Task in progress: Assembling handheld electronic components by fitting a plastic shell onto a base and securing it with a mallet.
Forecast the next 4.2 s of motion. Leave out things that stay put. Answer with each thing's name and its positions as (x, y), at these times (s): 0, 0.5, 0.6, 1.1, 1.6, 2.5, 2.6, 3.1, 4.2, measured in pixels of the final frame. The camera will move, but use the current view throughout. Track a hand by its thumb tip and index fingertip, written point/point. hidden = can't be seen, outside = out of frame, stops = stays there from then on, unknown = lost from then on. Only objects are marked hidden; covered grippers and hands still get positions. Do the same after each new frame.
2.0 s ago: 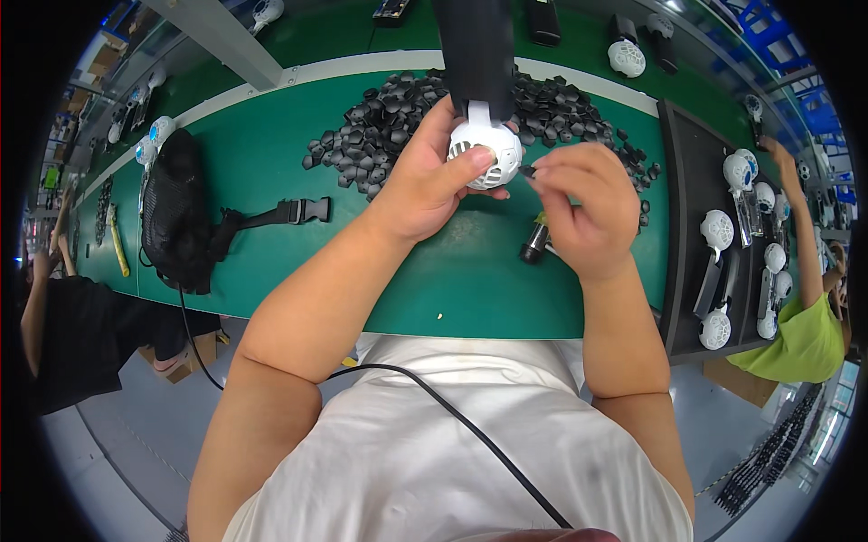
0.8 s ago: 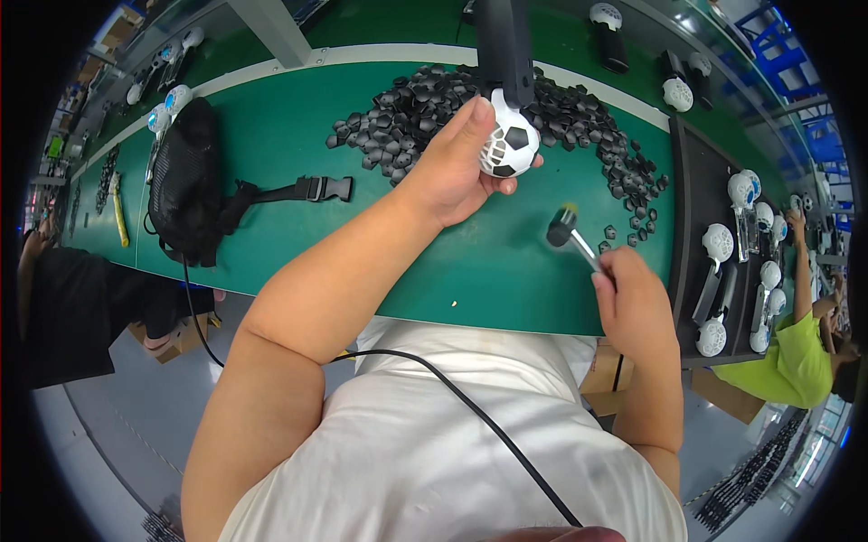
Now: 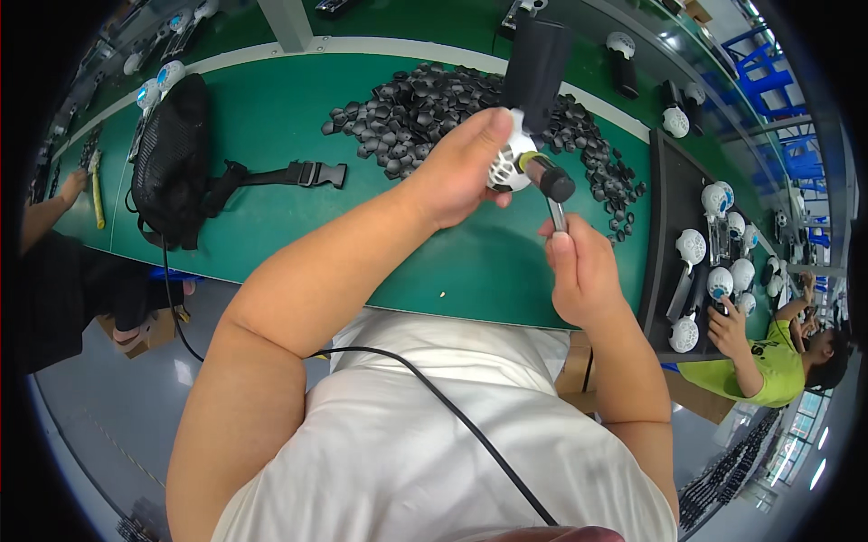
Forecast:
white soccer-ball fan with black handle: (523, 111) (576, 189) (583, 170) (643, 67) stops
white soccer-ball fan with black handle: (686, 271) (686, 271) (686, 271) (688, 264) (684, 252) (486, 168) (491, 166) (474, 160) (475, 158)
mallet with yellow tip and black grip: (559, 221) (543, 254) stops
small black pentagon piece: hidden hidden hidden hidden hidden (542, 134) (544, 137) (556, 127) (530, 146)
left hand: (505, 103)/(534, 132) (535, 199)/(539, 133) (538, 202)/(541, 134) (516, 182)/(524, 154) (518, 204)/(524, 181) (514, 126)/(509, 114) (518, 134)/(515, 112) (493, 110)/(495, 97) (508, 122)/(498, 94)
right hand: (564, 244)/(548, 241) (594, 191)/(610, 147) (608, 155)/(618, 115) (679, 249)/(697, 229) (674, 269)/(691, 256) (547, 146)/(551, 135) (547, 146)/(551, 137) (553, 146)/(555, 138) (530, 164)/(542, 154)

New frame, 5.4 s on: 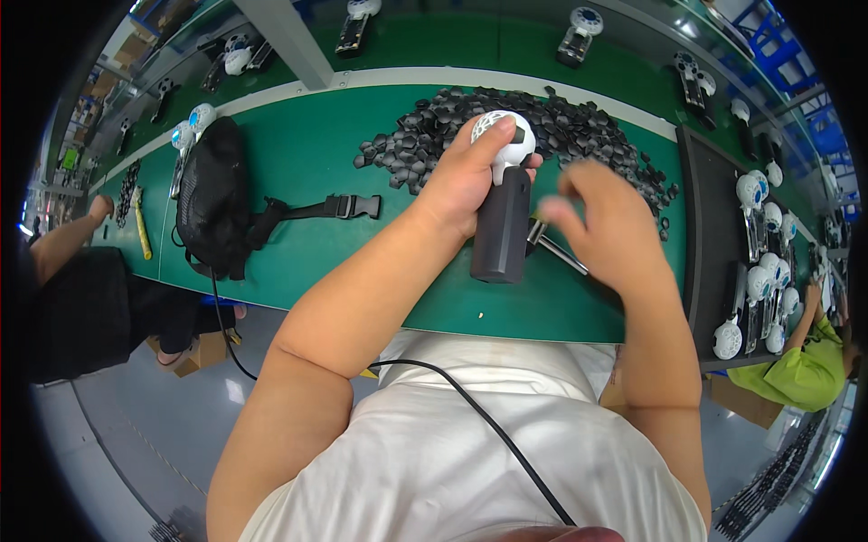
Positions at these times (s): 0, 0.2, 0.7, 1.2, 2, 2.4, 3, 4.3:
white soccer-ball fan with black handle: (503, 192) (508, 182) (518, 207) (516, 200) (536, 215) (531, 221) (528, 211) (523, 221)
mallet with yellow tip and black grip: (567, 257) (587, 264) (622, 210) (594, 307) (591, 311) (591, 311) (594, 306) (580, 264)
small black pentagon piece: (518, 134) (514, 119) (536, 149) hidden hidden hidden hidden hidden
small black pentagon piece: hidden hidden hidden hidden (637, 222) (581, 200) (562, 156) (554, 182)
left hand: (509, 117)/(511, 119) (493, 100)/(514, 117) (515, 109)/(537, 130) (550, 155)/(536, 129) (560, 211)/(563, 148) (562, 223)/(571, 161) (546, 147)/(556, 137) (543, 145)/(559, 151)
right hand: (560, 208)/(572, 206) (595, 275)/(596, 264) (601, 237)/(593, 219) (614, 289)/(615, 283) (630, 230)/(633, 222) (588, 203)/(593, 203) (609, 313)/(613, 301) (584, 292)/(582, 290)

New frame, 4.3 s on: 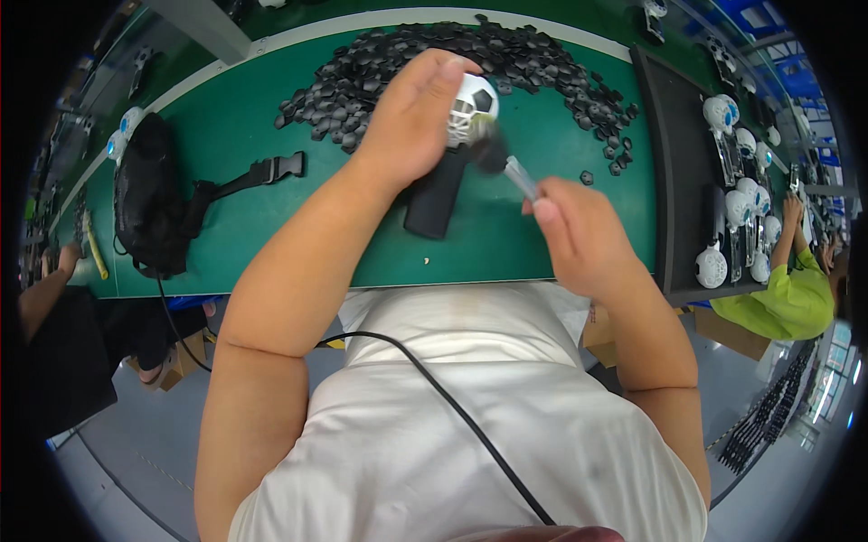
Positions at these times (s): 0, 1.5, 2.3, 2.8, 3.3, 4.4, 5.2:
white soccer-ball fan with black handle: (453, 149) (450, 156) (458, 159) (447, 117) (345, 38) (435, 43) (427, 47)
mallet with yellow tip and black grip: (529, 190) (539, 232) (685, 291) (561, 229) (526, 245) stops
small black pentagon piece: hidden hidden (576, 204) (576, 204) (586, 200) (535, 87) (470, 75)
left hand: (461, 61)/(484, 68) (499, 130)/(492, 94) (505, 149)/(490, 94) (472, 86)/(442, 44) (319, 17)/(374, 8) (454, 62)/(466, 60) (458, 61)/(468, 62)
right hand: (539, 219)/(536, 218) (543, 202)/(554, 178) (664, 266)/(626, 262) (563, 239)/(564, 229) (598, 211)/(603, 202) (534, 92)/(546, 92) (530, 227)/(535, 201)

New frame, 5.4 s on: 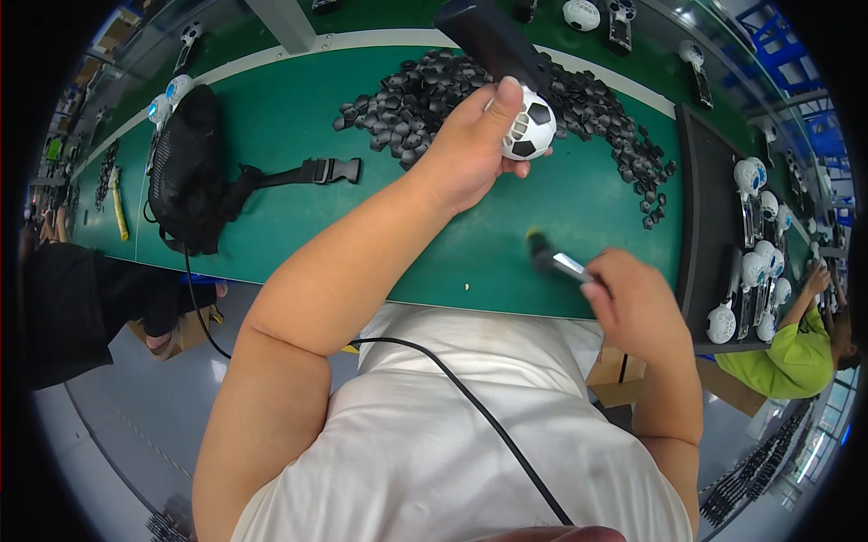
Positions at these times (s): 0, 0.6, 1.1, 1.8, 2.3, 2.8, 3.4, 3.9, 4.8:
white soccer-ball fan with black handle: (513, 87) (537, 94) (572, 156) (617, 21) stops
white soccer-ball fan with black handle: (727, 301) (727, 301) (727, 301) (727, 301) (742, 253) (489, 84) (493, 65) (494, 67) (528, 98)
mallet with yellow tip and black grip: (583, 275) (655, 214) (574, 273) stops
small black pentagon piece: (538, 114) (555, 140) hidden hidden hidden hidden hidden hidden hidden
small black pentagon piece: hidden hidden hidden hidden hidden hidden (639, 151) (597, 135) (524, 121)
left hand: (516, 82)/(535, 105) (529, 94)/(538, 121) (556, 184)/(545, 137) (532, 149)/(535, 119) (550, 188)/(557, 161) (514, 117)/(516, 98) (521, 104)/(520, 85) (523, 112)/(518, 80) (540, 173)/(538, 124)
right hand: (584, 296)/(596, 278) (622, 240)/(622, 231) (604, 131)/(606, 102) (723, 238)/(744, 218) (720, 283)/(742, 257) (622, 173)/(632, 166) (638, 152)/(641, 155) (601, 133)/(604, 131) (552, 170)/(558, 171)

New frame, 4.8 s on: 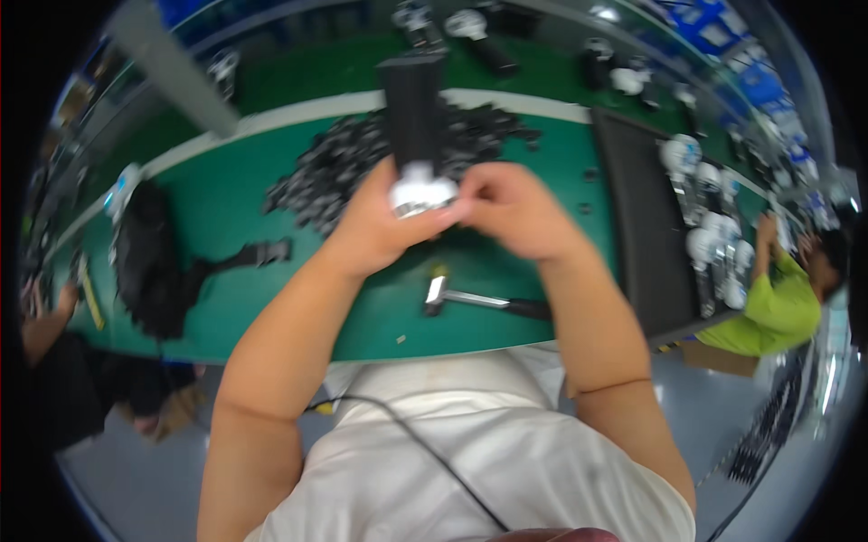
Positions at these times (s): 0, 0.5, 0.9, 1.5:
white soccer-ball fan with black handle: (418, 152) (367, 144) (354, 157) (361, 173)
mallet with yellow tip and black grip: (495, 302) (477, 302) (521, 235) (458, 240)
small black pentagon piece: (415, 176) (382, 180) (411, 176) hidden
left hand: (442, 220)/(435, 172) (375, 184)/(390, 144) (355, 147)/(417, 144) (374, 138)/(432, 151)
right hand: (452, 214)/(459, 214) (475, 299)/(484, 284) (525, 259)/(509, 249) (501, 285)/(498, 277)

